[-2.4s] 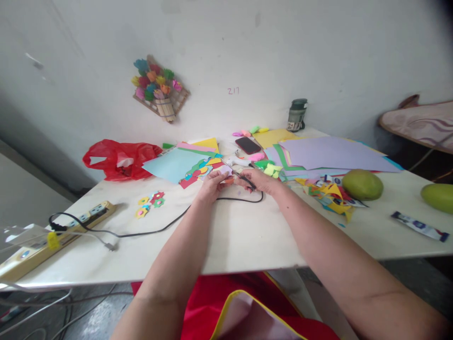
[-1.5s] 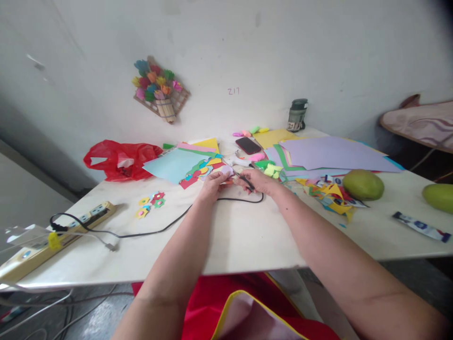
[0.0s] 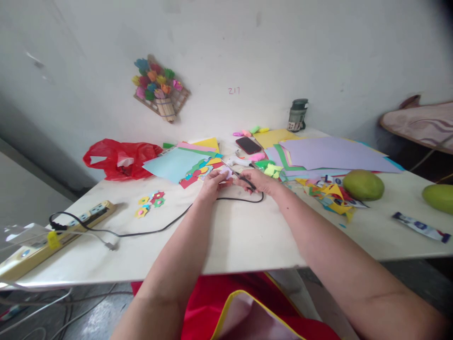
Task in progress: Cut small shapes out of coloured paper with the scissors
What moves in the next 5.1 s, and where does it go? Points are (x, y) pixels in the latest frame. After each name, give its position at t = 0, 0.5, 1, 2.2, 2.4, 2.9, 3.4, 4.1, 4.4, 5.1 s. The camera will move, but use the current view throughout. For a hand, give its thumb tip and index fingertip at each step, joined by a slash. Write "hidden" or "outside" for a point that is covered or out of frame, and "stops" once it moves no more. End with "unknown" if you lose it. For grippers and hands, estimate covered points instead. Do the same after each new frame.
black-handled scissors: (239, 176) (239, 176) (238, 175) (247, 164) (244, 166) (245, 166) (245, 173) (243, 176) stops
small lilac paper piece: (226, 172) (227, 173) (227, 173) (233, 178) (234, 179) (228, 174) (225, 171) stops
left hand: (229, 172)/(227, 174) (229, 172)/(226, 174) (230, 172)/(227, 173) (237, 180)/(233, 181) (239, 183)/(234, 184) (236, 175)/(229, 179) (232, 173)/(227, 177) stops
right hand: (230, 184)/(239, 183) (232, 182)/(239, 184) (230, 185)/(237, 183) (237, 175)/(243, 166) (236, 180)/(240, 169) (236, 180)/(241, 171) (239, 180)/(247, 182) (239, 183)/(246, 185) (238, 187)/(244, 186) (237, 188)/(242, 186)

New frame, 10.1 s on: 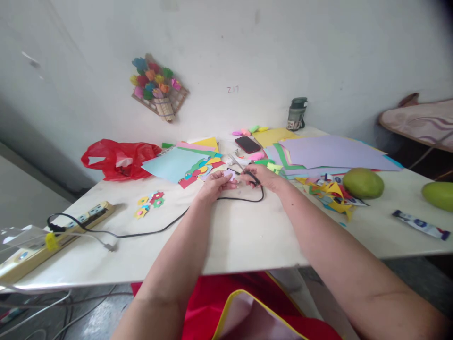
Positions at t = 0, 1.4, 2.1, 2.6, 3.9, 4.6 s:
black-handled scissors: (243, 170) (241, 164) (249, 163) (246, 166) (249, 164) (249, 162)
small lilac paper piece: (228, 175) (232, 180) (236, 171) (233, 176) stops
left hand: (234, 175)/(230, 178) (232, 171)/(232, 177) (236, 176)/(231, 167) (238, 176)/(230, 181) (237, 179)/(237, 167) (237, 175)/(233, 178)
right hand: (236, 180)/(243, 177) (239, 176)/(239, 167) (237, 172)/(243, 165) (237, 177)/(240, 167) (239, 172)/(244, 166) (239, 170)/(245, 166)

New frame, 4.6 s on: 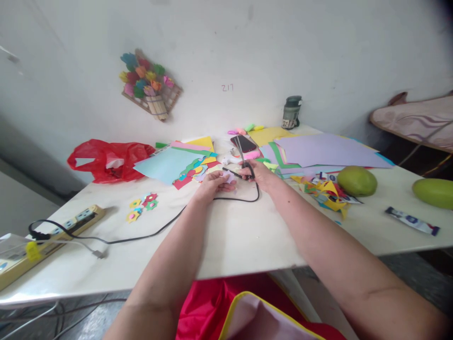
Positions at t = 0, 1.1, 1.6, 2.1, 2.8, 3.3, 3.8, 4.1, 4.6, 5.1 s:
black-handled scissors: (244, 161) (242, 164) (241, 162) (238, 166) (233, 171) (235, 174) stops
small lilac paper piece: (229, 177) (230, 178) (228, 175) (221, 170) stops
left hand: (232, 175)/(228, 178) (232, 172)/(227, 179) (235, 179)/(228, 180) (226, 173)/(223, 174) (222, 172)/(220, 172) (223, 172)/(223, 172) stops
right hand: (234, 170)/(240, 165) (231, 175)/(237, 167) (232, 174)/(238, 166) (229, 176)/(235, 173) (226, 178)/(236, 181) (231, 181)/(242, 184) stops

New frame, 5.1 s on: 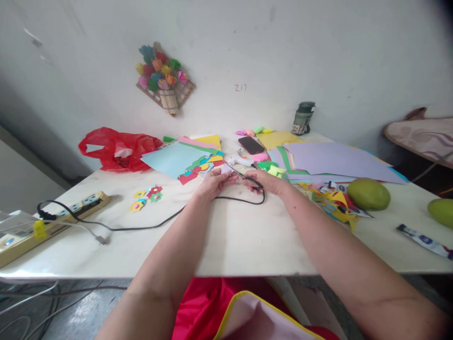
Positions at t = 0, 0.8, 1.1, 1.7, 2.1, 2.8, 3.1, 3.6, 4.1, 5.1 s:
black-handled scissors: (242, 175) (242, 176) (243, 175) (244, 170) (249, 163) (245, 166) (245, 170) (242, 174) stops
small lilac paper piece: (226, 169) (226, 170) (226, 169) (231, 170) (238, 169) (236, 179) (234, 174) stops
right hand: (238, 183)/(246, 185) (241, 184)/(242, 185) (239, 181)/(247, 185) (239, 180)/(242, 179) (238, 172)/(245, 165) (237, 180)/(240, 170) (237, 179)/(243, 179) (236, 183)/(244, 184) stops

